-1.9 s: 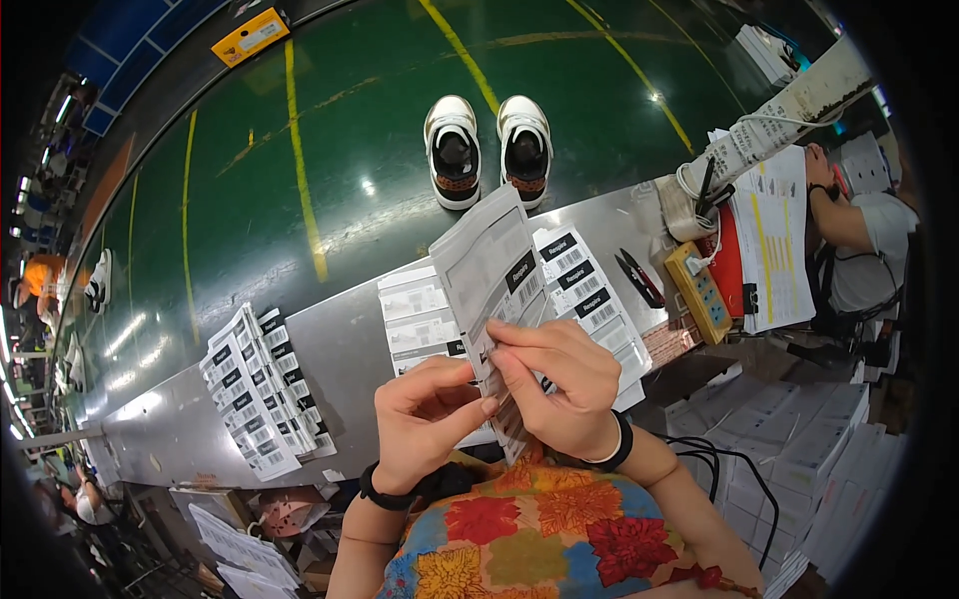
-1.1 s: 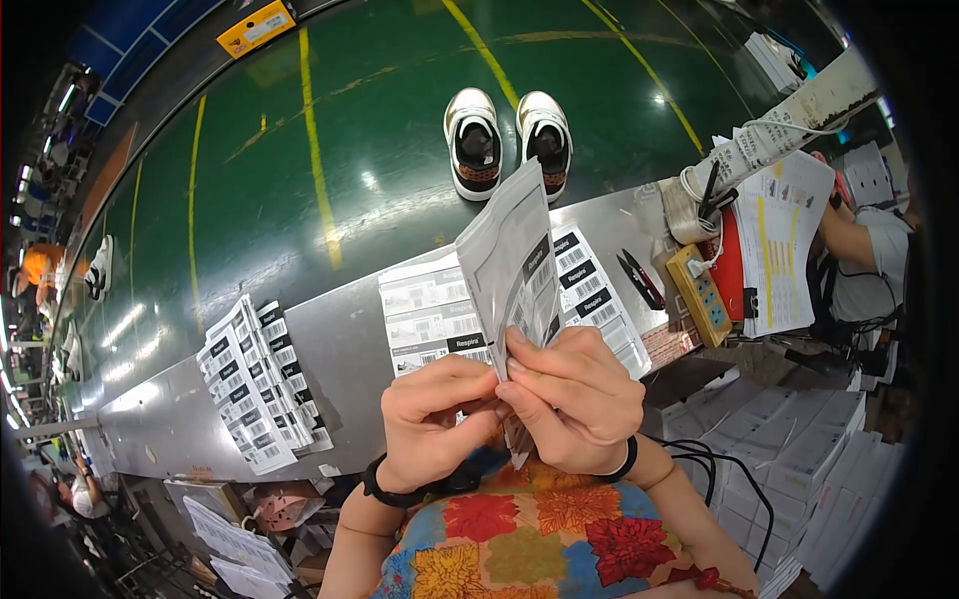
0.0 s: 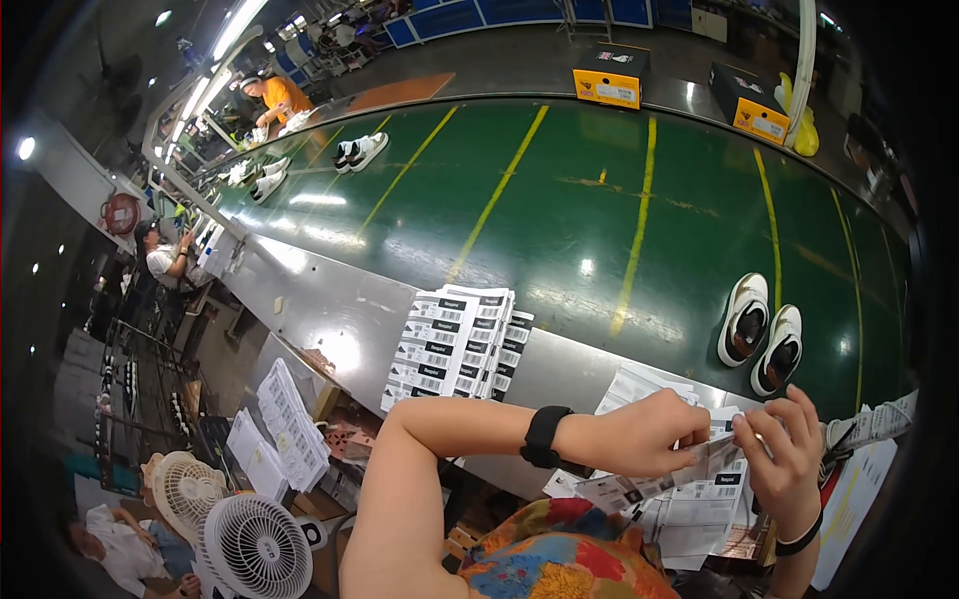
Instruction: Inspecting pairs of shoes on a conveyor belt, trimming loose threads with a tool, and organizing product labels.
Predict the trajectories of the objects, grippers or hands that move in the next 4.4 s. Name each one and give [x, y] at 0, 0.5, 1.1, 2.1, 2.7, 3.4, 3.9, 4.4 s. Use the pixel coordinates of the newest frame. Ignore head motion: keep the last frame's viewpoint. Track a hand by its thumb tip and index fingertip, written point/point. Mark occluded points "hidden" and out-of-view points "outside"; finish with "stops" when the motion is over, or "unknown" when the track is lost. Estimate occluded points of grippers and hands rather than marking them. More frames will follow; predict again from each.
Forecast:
label sheet with black tabs: [667, 472] [668, 461] [633, 481] [633, 434] stops
left hand: [689, 464]/[692, 447] [668, 432]/[662, 416] [666, 477]/[669, 446] [500, 399]/[474, 347] [475, 396]/[450, 362] [459, 379]/[426, 342] [429, 355]/[395, 326] [322, 399]/[284, 388]
right hand: [748, 444]/[747, 421] [773, 448]/[773, 447] [699, 479]/[671, 446] [811, 356]/[831, 352] [740, 395]/[754, 362] [495, 390]/[492, 379] [457, 370]/[471, 353] [495, 475]/[470, 406]

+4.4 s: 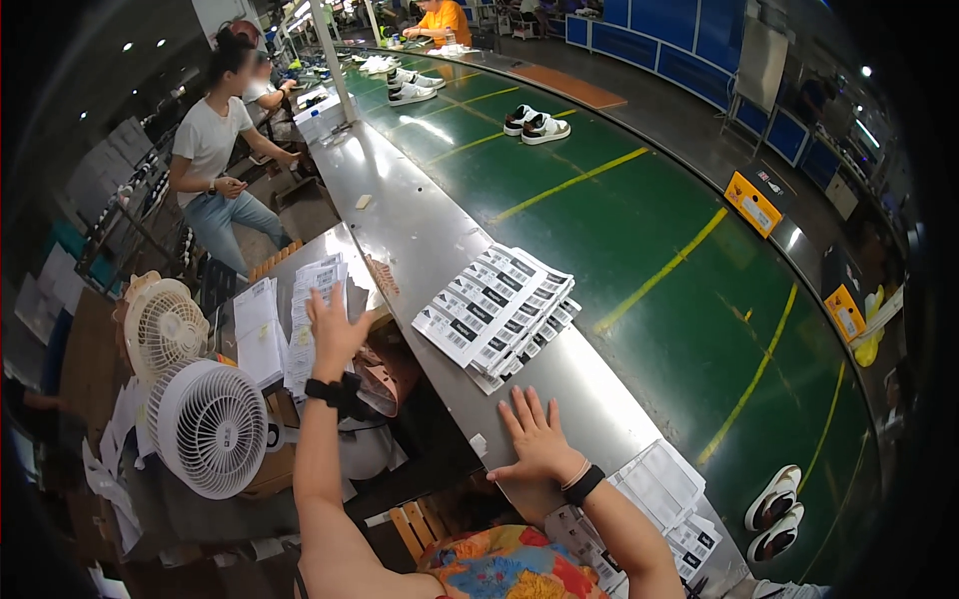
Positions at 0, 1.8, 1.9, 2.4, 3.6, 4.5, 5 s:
bundle of barcode label sheets with yellow note: [318, 317] [698, 498] [697, 498] [606, 430] [704, 469] stops
left hand: [367, 315]/[334, 283] [626, 503]/[645, 416] [627, 497]/[643, 414] [570, 390]/[575, 399] [645, 532]/[662, 526] [682, 576]/[701, 578] [728, 480]/[727, 487]
right hand: [491, 477]/[506, 402] [625, 573]/[646, 521] [626, 572]/[646, 520] [612, 563]/[621, 533] unknown

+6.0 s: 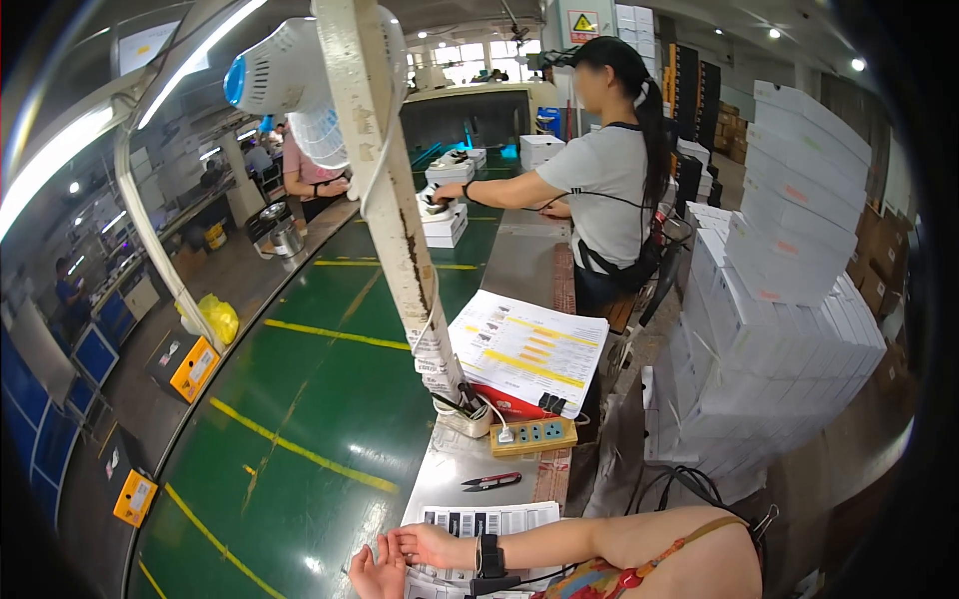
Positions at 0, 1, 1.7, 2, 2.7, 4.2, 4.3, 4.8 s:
left hand: [359, 551]/[366, 546] [370, 553]/[372, 548] outside outside outside/[724, 589] outside/[739, 562] outside/[736, 561] outside/[774, 576]
right hand: [399, 528]/[385, 535] [405, 528]/[391, 536] [385, 529]/[376, 539] [383, 530]/[373, 539] [375, 531]/[369, 540] stops

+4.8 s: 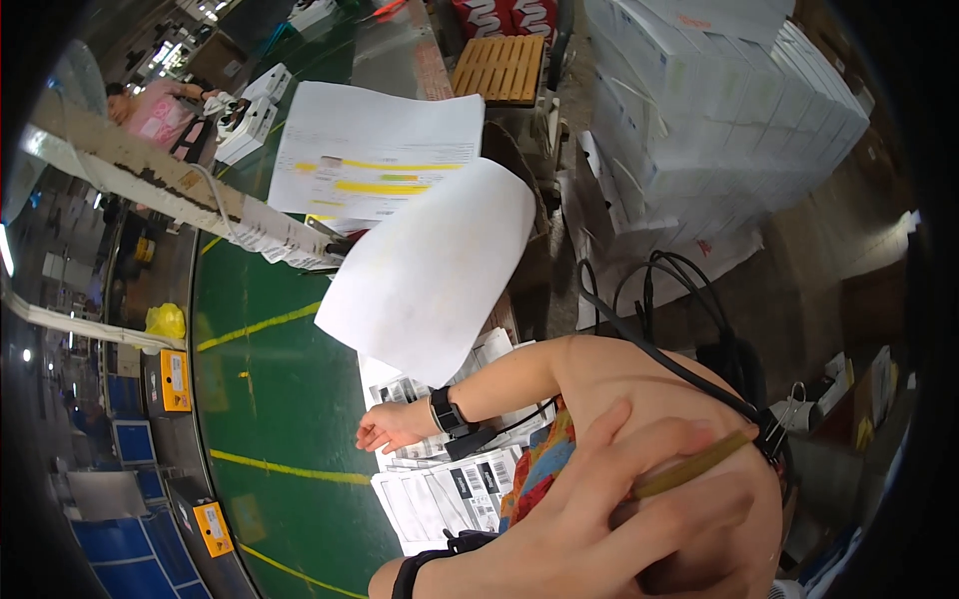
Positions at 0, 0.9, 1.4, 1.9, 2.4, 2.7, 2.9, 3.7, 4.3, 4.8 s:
left hand: outside/[772, 551] [731, 588]/[752, 551] [731, 583]/[747, 552] [749, 586]/[750, 544] [728, 591]/[727, 563] [776, 548]/[749, 527] [763, 543]/[722, 542] [738, 544]/[710, 490] [648, 576]/[623, 563] [617, 506]/[604, 465]
right hand: [359, 428]/[359, 440] [377, 416]/[375, 430] [378, 414]/[377, 428] [379, 412]/[377, 426] [377, 415]/[376, 429] [369, 424]/[370, 438] [362, 427]/[362, 440] stops

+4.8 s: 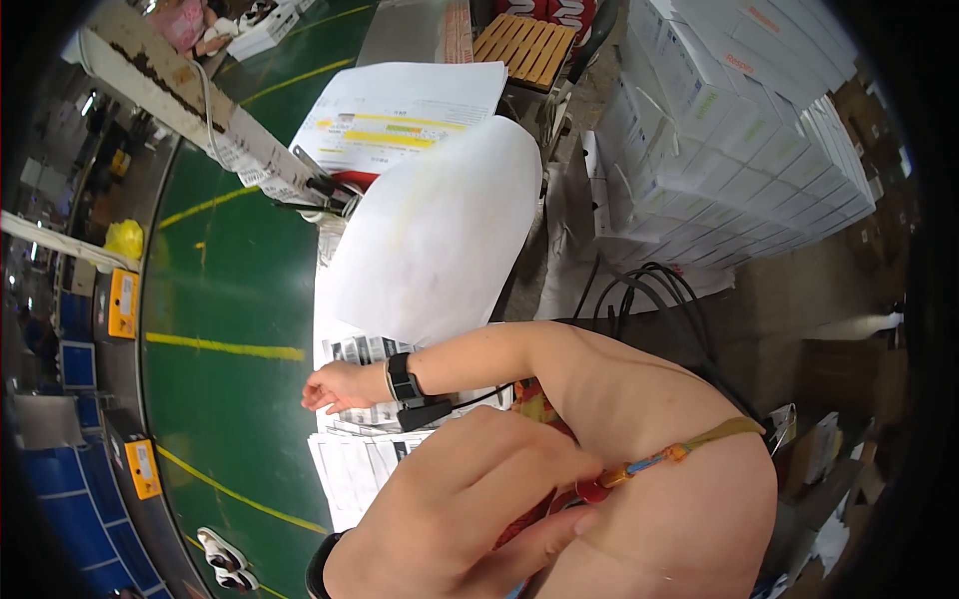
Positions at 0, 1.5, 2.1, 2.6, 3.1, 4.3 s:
left hand: [601, 513]/[598, 468] outside outside [398, 573]/[380, 550] [436, 457]/[432, 440] [264, 426]/[369, 311]
right hand: [306, 385]/[305, 399] [335, 415]/[338, 420] [371, 481]/[368, 468] [478, 232]/[398, 208] [514, 140]/[481, 129] unknown

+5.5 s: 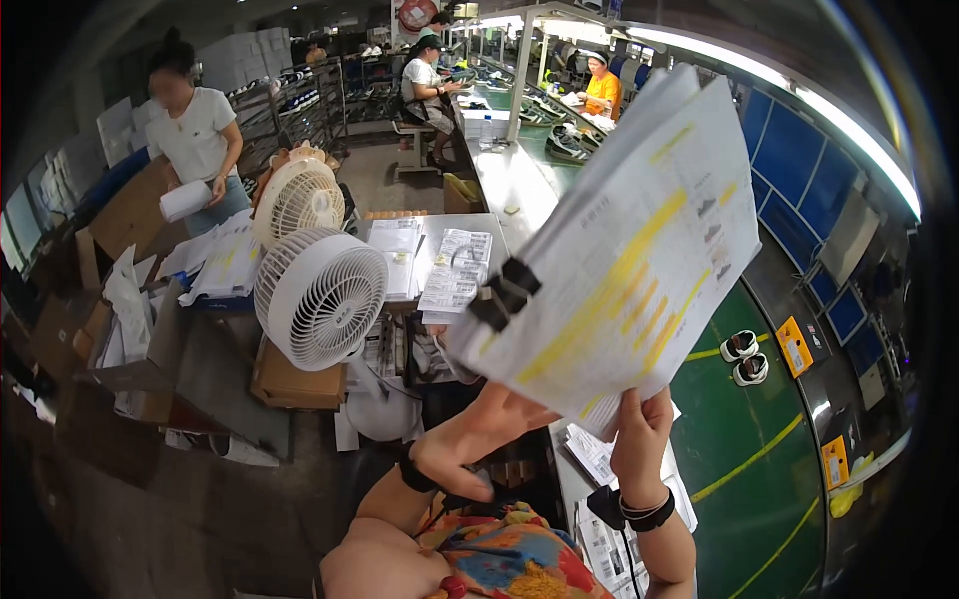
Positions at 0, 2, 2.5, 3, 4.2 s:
pair of white and gold sneakers: [743, 358] [743, 358] [743, 358] [761, 383] [639, 564]
left hand: [500, 485]/[542, 348] [188, 258]/[155, 266] [648, 148]/[665, 102] [731, 402]/[754, 384] [597, 459]/[628, 426]
right hand: [630, 384]/[631, 364] [709, 443]/[706, 442] [653, 524]/[658, 518] [638, 580]/[646, 578] outside/[649, 598]

